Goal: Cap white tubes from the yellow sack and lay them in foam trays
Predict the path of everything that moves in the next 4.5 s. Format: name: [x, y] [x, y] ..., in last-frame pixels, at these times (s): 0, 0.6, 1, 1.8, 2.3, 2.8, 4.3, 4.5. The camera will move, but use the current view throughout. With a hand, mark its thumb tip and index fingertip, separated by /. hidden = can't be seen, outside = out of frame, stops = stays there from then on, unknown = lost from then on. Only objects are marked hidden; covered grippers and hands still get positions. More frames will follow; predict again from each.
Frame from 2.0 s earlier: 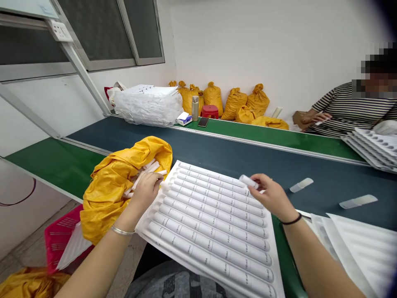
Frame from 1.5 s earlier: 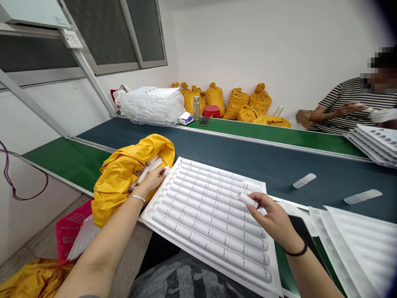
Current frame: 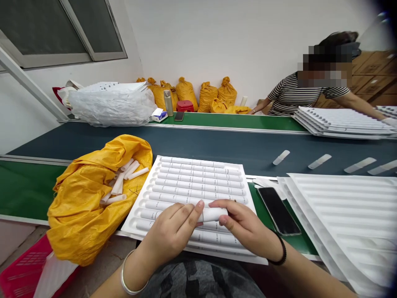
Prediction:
white printed cap: [215, 214] [259, 143] [270, 156] stops
white plastic tube: [198, 215] [252, 140] [269, 146] stops
white printed cap: hidden hidden hidden [213, 166] [211, 177] [212, 179] [237, 148] [254, 157]
white plastic tube: hidden [145, 168] [144, 169] [193, 176] [194, 180] [195, 183] [240, 141] [254, 150]
left hand: [194, 222]/[205, 206] [140, 170]/[140, 167] [137, 172]/[137, 170] [188, 189]/[192, 179] [186, 193]/[195, 180] [186, 196]/[196, 181] unknown
right hand: [219, 215]/[210, 208] [252, 153]/[255, 152] unknown

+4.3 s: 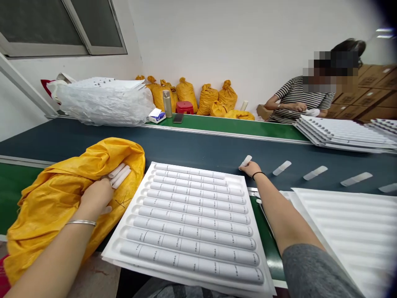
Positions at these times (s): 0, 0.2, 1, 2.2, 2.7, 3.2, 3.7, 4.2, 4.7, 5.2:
white printed cap: [243, 166] [268, 194] stops
white plastic tube: [248, 159] [285, 187] stops
white printed cap: hidden hidden hidden hidden hidden [245, 173] [248, 193] stops
white plastic tube: hidden hidden [127, 281] hidden hidden [250, 166] [256, 184] stops
white printed cap: hidden hidden hidden hidden hidden hidden [238, 194] [176, 296] [163, 284] [168, 275]
white plastic tube: hidden hidden hidden hidden [88, 223] [107, 208] [106, 233] [150, 249] [139, 279] [149, 276]
right hand: [242, 167]/[244, 166] [243, 170]/[246, 173] [196, 213]/[189, 200] [200, 220]/[192, 217] [204, 213]/[204, 205] [244, 171]/[248, 174] [239, 193]/[235, 191] [201, 228]/[194, 210] [202, 229]/[191, 217] [191, 249]/[184, 234]

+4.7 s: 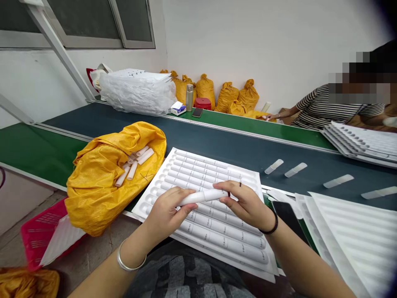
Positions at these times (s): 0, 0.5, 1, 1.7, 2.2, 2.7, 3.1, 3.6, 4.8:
white printed cap: [215, 195] [210, 202] [254, 163] [266, 167] stops
white plastic tube: [192, 198] [195, 202] [261, 157] [275, 159] stops
white printed cap: hidden hidden hidden [235, 168] [220, 189] [212, 194] [222, 169] [254, 163] [268, 162]
white plastic tube: hidden hidden [137, 163] [168, 180] [192, 191] [192, 196] [210, 169] [261, 157] [275, 156]
white plastic tube: hidden hidden hidden hidden hidden hidden hidden [131, 167] [192, 195]
left hand: [193, 205]/[197, 193] [200, 213]/[207, 197] [138, 168]/[134, 167] [175, 183]/[175, 173] [193, 195]/[191, 184] [193, 203]/[199, 190] [184, 190]/[180, 165] [128, 174]/[126, 176] [192, 202]/[198, 192]
right hand: [221, 199]/[213, 188] [209, 214]/[204, 203] [253, 167]/[255, 166] [237, 173]/[234, 168] [227, 193]/[217, 182] [220, 200]/[213, 188] [227, 170]/[225, 165] [253, 165]/[258, 169] [223, 195]/[216, 183]

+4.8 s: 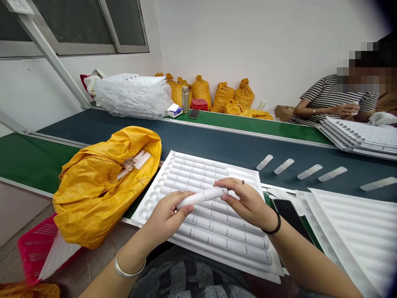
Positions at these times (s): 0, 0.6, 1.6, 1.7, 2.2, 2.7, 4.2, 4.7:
white printed cap: [215, 193] [206, 197] [280, 166] stops
white plastic tube: [191, 199] [193, 202] [288, 160] stops
white printed cap: hidden hidden [260, 183] [256, 185] hidden [222, 194] [251, 159] [256, 162]
white plastic tube: hidden hidden hidden [140, 174] [161, 182] [205, 197] [258, 153] [263, 155]
white plastic tube: hidden hidden hidden hidden hidden [136, 183] [134, 182] [148, 173]
right hand: [224, 197]/[215, 186] [213, 203]/[206, 193] [256, 192]/[251, 188] [254, 193]/[250, 190] [242, 190]/[239, 183] [229, 206]/[217, 199] [250, 165]/[253, 163] [242, 190]/[239, 188]

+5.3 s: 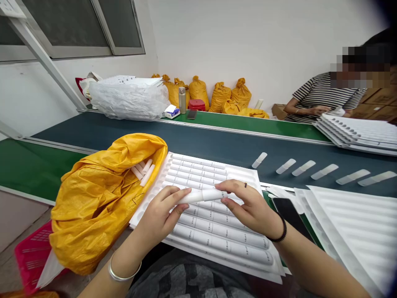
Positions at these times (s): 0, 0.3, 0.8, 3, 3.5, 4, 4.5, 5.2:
white printed cap: [214, 195] [206, 200] [205, 198] [264, 167] stops
white plastic tube: [191, 197] [185, 203] [190, 200] [264, 164] stops
white printed cap: hidden hidden hidden [216, 161] [204, 212] [210, 221] [202, 224] hidden
white plastic tube: hidden hidden hidden [138, 181] [179, 216] [176, 229] [180, 229] hidden
left hand: [183, 204]/[191, 189] [186, 210]/[193, 194] [185, 208]/[196, 193] [149, 179]/[152, 176] [180, 211]/[187, 194] [177, 221]/[182, 203] [179, 227]/[189, 214] [143, 170]/[146, 168]
right hand: [224, 200]/[215, 187] [219, 205]/[210, 193] [212, 198]/[206, 194] [216, 164]/[215, 159] [211, 210]/[203, 198] [219, 214]/[212, 203] [211, 219]/[204, 206] unknown

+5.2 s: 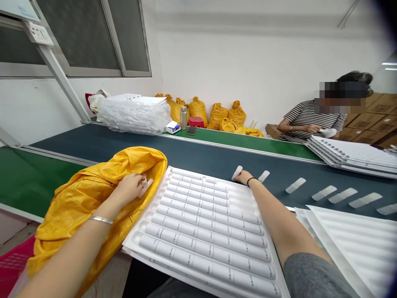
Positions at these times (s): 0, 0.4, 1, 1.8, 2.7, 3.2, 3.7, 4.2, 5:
white printed cap: hidden hidden [204, 201] [202, 229] [231, 182] stops
white plastic tube: [146, 187] [146, 186] [173, 207] [182, 237] [235, 175] stops
white printed cap: hidden hidden hidden hidden hidden [249, 203] [217, 215] [206, 224] [222, 174]
white plastic tube: hidden hidden hidden hidden [135, 183] [180, 203] [183, 216] [185, 227] [226, 166]
left hand: [142, 183]/[145, 182] [150, 179]/[153, 179] [171, 208]/[166, 199] [182, 241]/[190, 225] [144, 188]/[143, 184] [177, 213]/[178, 203] [181, 227]/[174, 213] [184, 241]/[191, 226] [128, 198]/[135, 193]

